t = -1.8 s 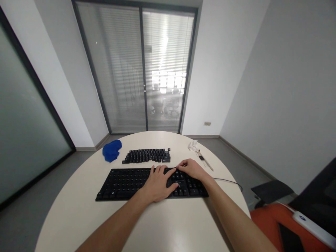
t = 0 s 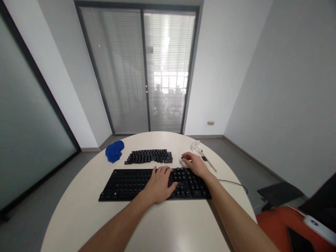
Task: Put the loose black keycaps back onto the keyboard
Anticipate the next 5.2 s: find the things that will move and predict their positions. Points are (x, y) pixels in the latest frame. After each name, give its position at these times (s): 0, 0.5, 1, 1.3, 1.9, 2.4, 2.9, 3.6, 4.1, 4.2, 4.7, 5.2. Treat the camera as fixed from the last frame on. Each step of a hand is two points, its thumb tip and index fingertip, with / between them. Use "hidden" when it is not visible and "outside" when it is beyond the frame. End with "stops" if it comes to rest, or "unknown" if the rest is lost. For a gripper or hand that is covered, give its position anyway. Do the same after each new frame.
black full-size keyboard: (155, 183) (155, 183) (155, 183) (155, 183) (155, 183) (155, 183) (156, 184) (166, 184) stops
small black keycap: (183, 158) (174, 168) (173, 168) (174, 168) (175, 169) (175, 170) hidden hidden hidden hidden hidden hidden
left hand: (176, 183)/(174, 171) (173, 181)/(172, 170) (173, 181)/(172, 168) (173, 181)/(174, 169) (175, 183)/(175, 171) (175, 183)/(174, 171) (172, 182)/(172, 168) (166, 179)/(170, 170) (167, 179)/(171, 170) (167, 179)/(171, 170) (168, 181)/(167, 168) (166, 183)/(167, 171)
right hand: (183, 160)/(182, 157) (175, 167)/(173, 168) (174, 170)/(172, 168) (176, 165)/(173, 164) (176, 168)/(175, 169) (177, 169)/(175, 169) (174, 173)/(174, 169) (183, 173)/(181, 169) (180, 170)/(181, 169) (179, 170)/(181, 169) (178, 170)/(174, 165) (169, 170)/(168, 168)

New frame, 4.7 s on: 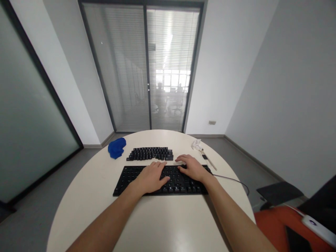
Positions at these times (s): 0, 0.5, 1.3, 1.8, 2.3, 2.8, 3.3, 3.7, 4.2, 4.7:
wide black keycap: (169, 158) (169, 158) (169, 162) (172, 160) (176, 174) (175, 178) (175, 179) stops
left hand: (169, 177)/(168, 165) (166, 180)/(167, 168) (166, 180)/(167, 167) (165, 180)/(166, 167) (163, 176)/(166, 166) (171, 180)/(173, 177) (170, 180)/(173, 177) (170, 180)/(173, 179) (170, 181)/(173, 181) (172, 187)/(173, 183)
right hand: (178, 167)/(175, 162) (169, 167)/(168, 165) (168, 167)/(169, 167) (176, 162)/(174, 159) (178, 175)/(175, 174) (178, 179)/(175, 178) stops

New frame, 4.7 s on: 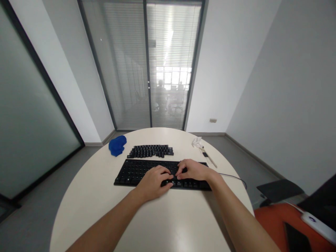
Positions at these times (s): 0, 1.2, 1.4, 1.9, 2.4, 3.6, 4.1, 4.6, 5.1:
small black keycap: (163, 156) (163, 156) (163, 156) (165, 155) (171, 172) (169, 176) stops
left hand: (172, 184)/(174, 180) (163, 178)/(161, 165) (164, 179)/(162, 164) (164, 179)/(161, 164) (164, 179)/(162, 165) (164, 179)/(163, 167) (164, 179)/(163, 167) (164, 188)/(171, 182) (164, 189)/(171, 182)
right hand: (178, 178)/(175, 177) (171, 161)/(170, 162) (167, 157)/(166, 156) (166, 157)/(165, 155) (172, 174)/(171, 173) (170, 179)/(168, 177) (171, 177)/(168, 177) (171, 174)/(171, 175) (172, 178)/(170, 169)

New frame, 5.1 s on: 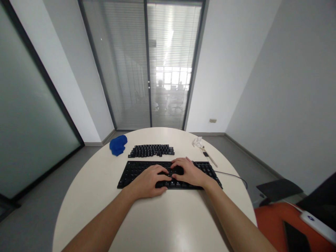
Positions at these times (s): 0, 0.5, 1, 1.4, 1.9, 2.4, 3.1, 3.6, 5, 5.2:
small black keycap: (161, 155) (161, 155) (161, 155) (161, 155) (161, 155) (161, 155) (166, 168) (168, 175) (168, 178) (168, 178)
left hand: (165, 188)/(172, 181) (164, 190)/(171, 181) (164, 190)/(170, 183) (167, 183)/(171, 178) (158, 157)/(160, 155) (161, 156)/(162, 156) (166, 168)/(168, 166) (167, 178)/(169, 176) (166, 184)/(169, 183) (167, 182)/(168, 184)
right hand: (173, 177)/(171, 169) (173, 177)/(174, 159) (173, 178)/(173, 161) stops

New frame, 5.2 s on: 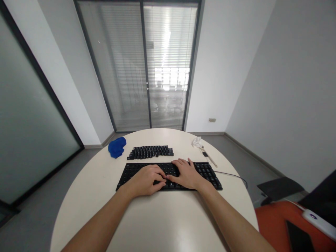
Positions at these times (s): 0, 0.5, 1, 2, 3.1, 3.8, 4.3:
small black keycap: (157, 156) (157, 156) (157, 156) (156, 154) (161, 169) (162, 177) (163, 179)
left hand: (165, 183)/(167, 185) (166, 183)/(166, 186) (165, 183)/(166, 186) (154, 156)/(157, 154) (161, 170)/(163, 168) (161, 179)/(162, 177) (162, 181)/(164, 181)
right hand: (167, 176)/(170, 163) (167, 179)/(170, 163) (167, 179)/(170, 163) (168, 176)/(170, 162) (169, 172)/(170, 163) (166, 174)/(162, 170) (165, 175)/(162, 174)

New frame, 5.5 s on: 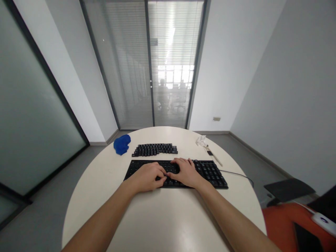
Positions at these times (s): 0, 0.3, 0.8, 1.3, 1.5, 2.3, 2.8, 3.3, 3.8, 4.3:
small black keycap: (158, 153) (158, 153) (158, 153) (158, 153) (159, 153) (164, 156) (162, 172) (162, 175) stops
left hand: (165, 179)/(165, 184) (166, 179)/(166, 184) (162, 168)/(163, 170) (157, 154)/(157, 151) (158, 153)/(158, 151) (163, 158)/(164, 156) (161, 174)/(164, 173) (162, 177)/(164, 176) (163, 177)/(165, 179) (165, 175)/(165, 174)

